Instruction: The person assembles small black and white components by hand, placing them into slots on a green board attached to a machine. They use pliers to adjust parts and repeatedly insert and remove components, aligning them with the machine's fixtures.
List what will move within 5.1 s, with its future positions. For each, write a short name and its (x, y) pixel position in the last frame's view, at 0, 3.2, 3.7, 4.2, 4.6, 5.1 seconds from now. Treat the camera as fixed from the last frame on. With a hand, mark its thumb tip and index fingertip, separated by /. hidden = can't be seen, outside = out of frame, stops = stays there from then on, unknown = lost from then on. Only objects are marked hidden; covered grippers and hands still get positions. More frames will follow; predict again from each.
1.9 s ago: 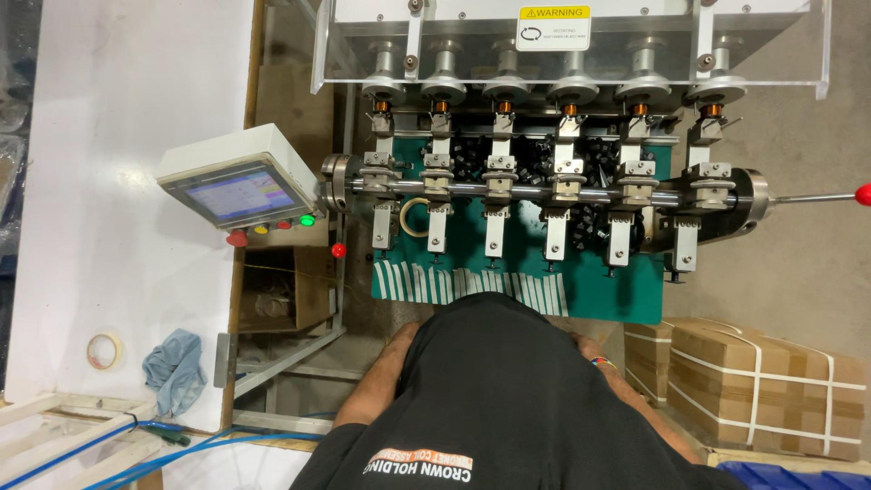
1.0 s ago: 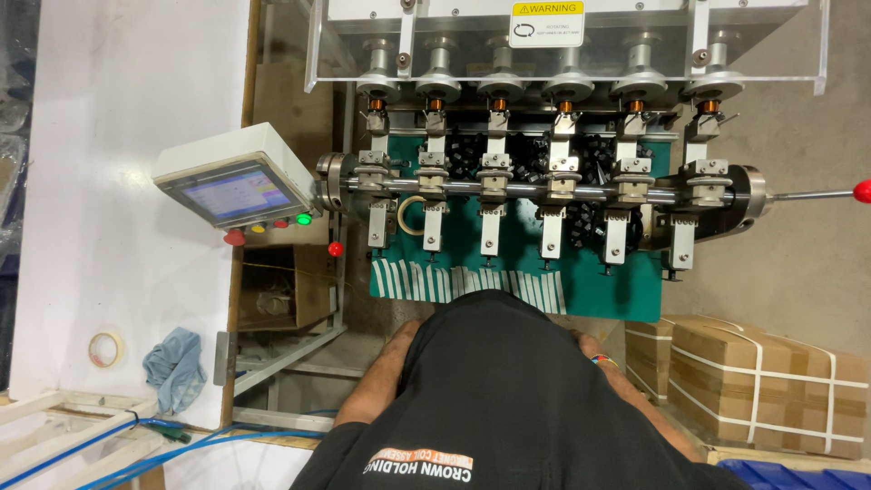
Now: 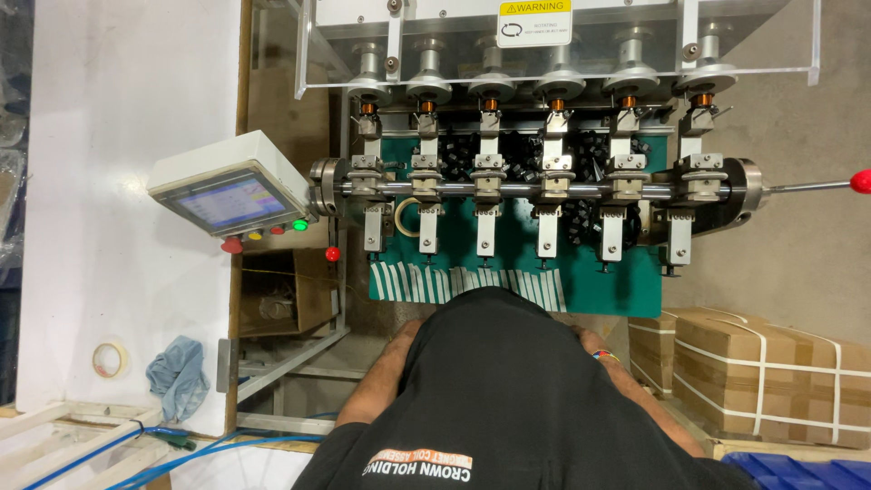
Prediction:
long lever with red oval knob: (827, 184) hidden hidden hidden (782, 192) (819, 184)
left hand: (440, 323)/(437, 324) (334, 207)/(352, 222) (337, 212)/(349, 223) (295, 219)/(327, 215) (290, 217)/(317, 225) (381, 277)/(398, 278)

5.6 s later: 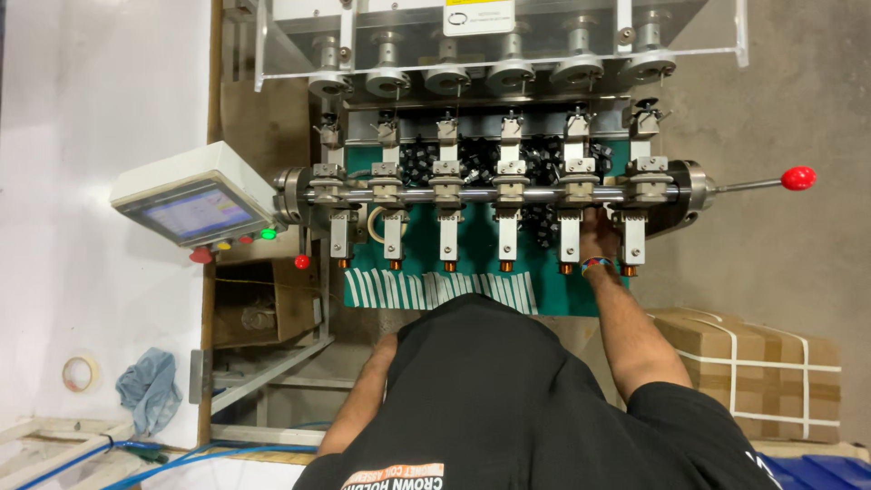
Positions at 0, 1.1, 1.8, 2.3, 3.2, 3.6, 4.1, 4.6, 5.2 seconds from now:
black-handled scissors: hidden (459, 287) (445, 289) (444, 287) (451, 285) (483, 285) (558, 303) (720, 270) (714, 166)
left hand: (423, 340)/(419, 339) (399, 311)/(399, 314) (380, 337)/(381, 338) (370, 342)/(370, 344) (394, 335)/(391, 337) (409, 348)/(406, 350) (443, 334)/(437, 334) (554, 270)/(547, 269) (649, 141)/(630, 145)
right hand: (589, 202)/(586, 209) (462, 304)/(468, 282) (449, 304)/(454, 284) (447, 304)/(456, 284) (454, 301)/(464, 283) (485, 300)/(491, 278) (570, 317)/(566, 294) (739, 290)/(724, 257) (720, 183)/(721, 150)

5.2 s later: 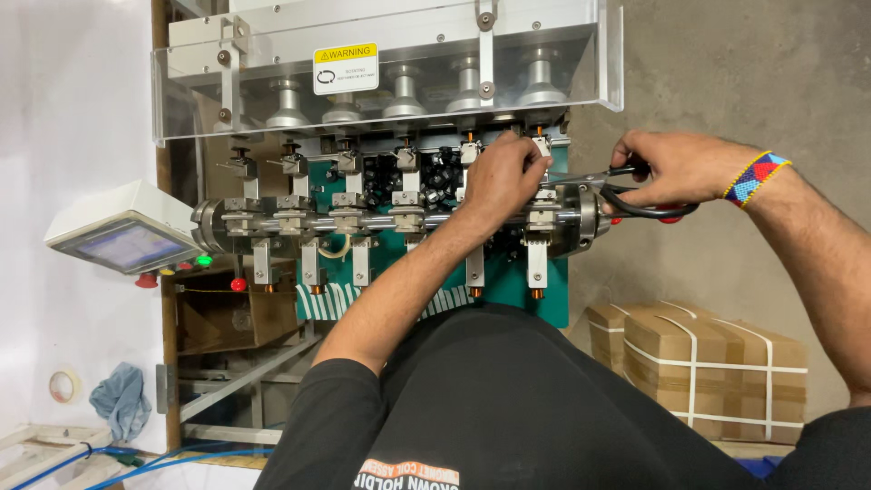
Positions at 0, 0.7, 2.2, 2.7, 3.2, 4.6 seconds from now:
black-handled scissors: (615, 186) (619, 213) (489, 203) (456, 216) (400, 203) (283, 212)
left hand: (548, 163)/(533, 167) (536, 168)/(522, 171) (416, 167)/(405, 172) (405, 174)/(392, 176) (373, 174)/(363, 176) (265, 182)/(259, 184)
right hand: (615, 207)/(628, 167) (619, 224)/(624, 192) (491, 232)/(506, 181) (467, 241)/(473, 195) (403, 236)/(415, 180) (289, 239)/(295, 193)

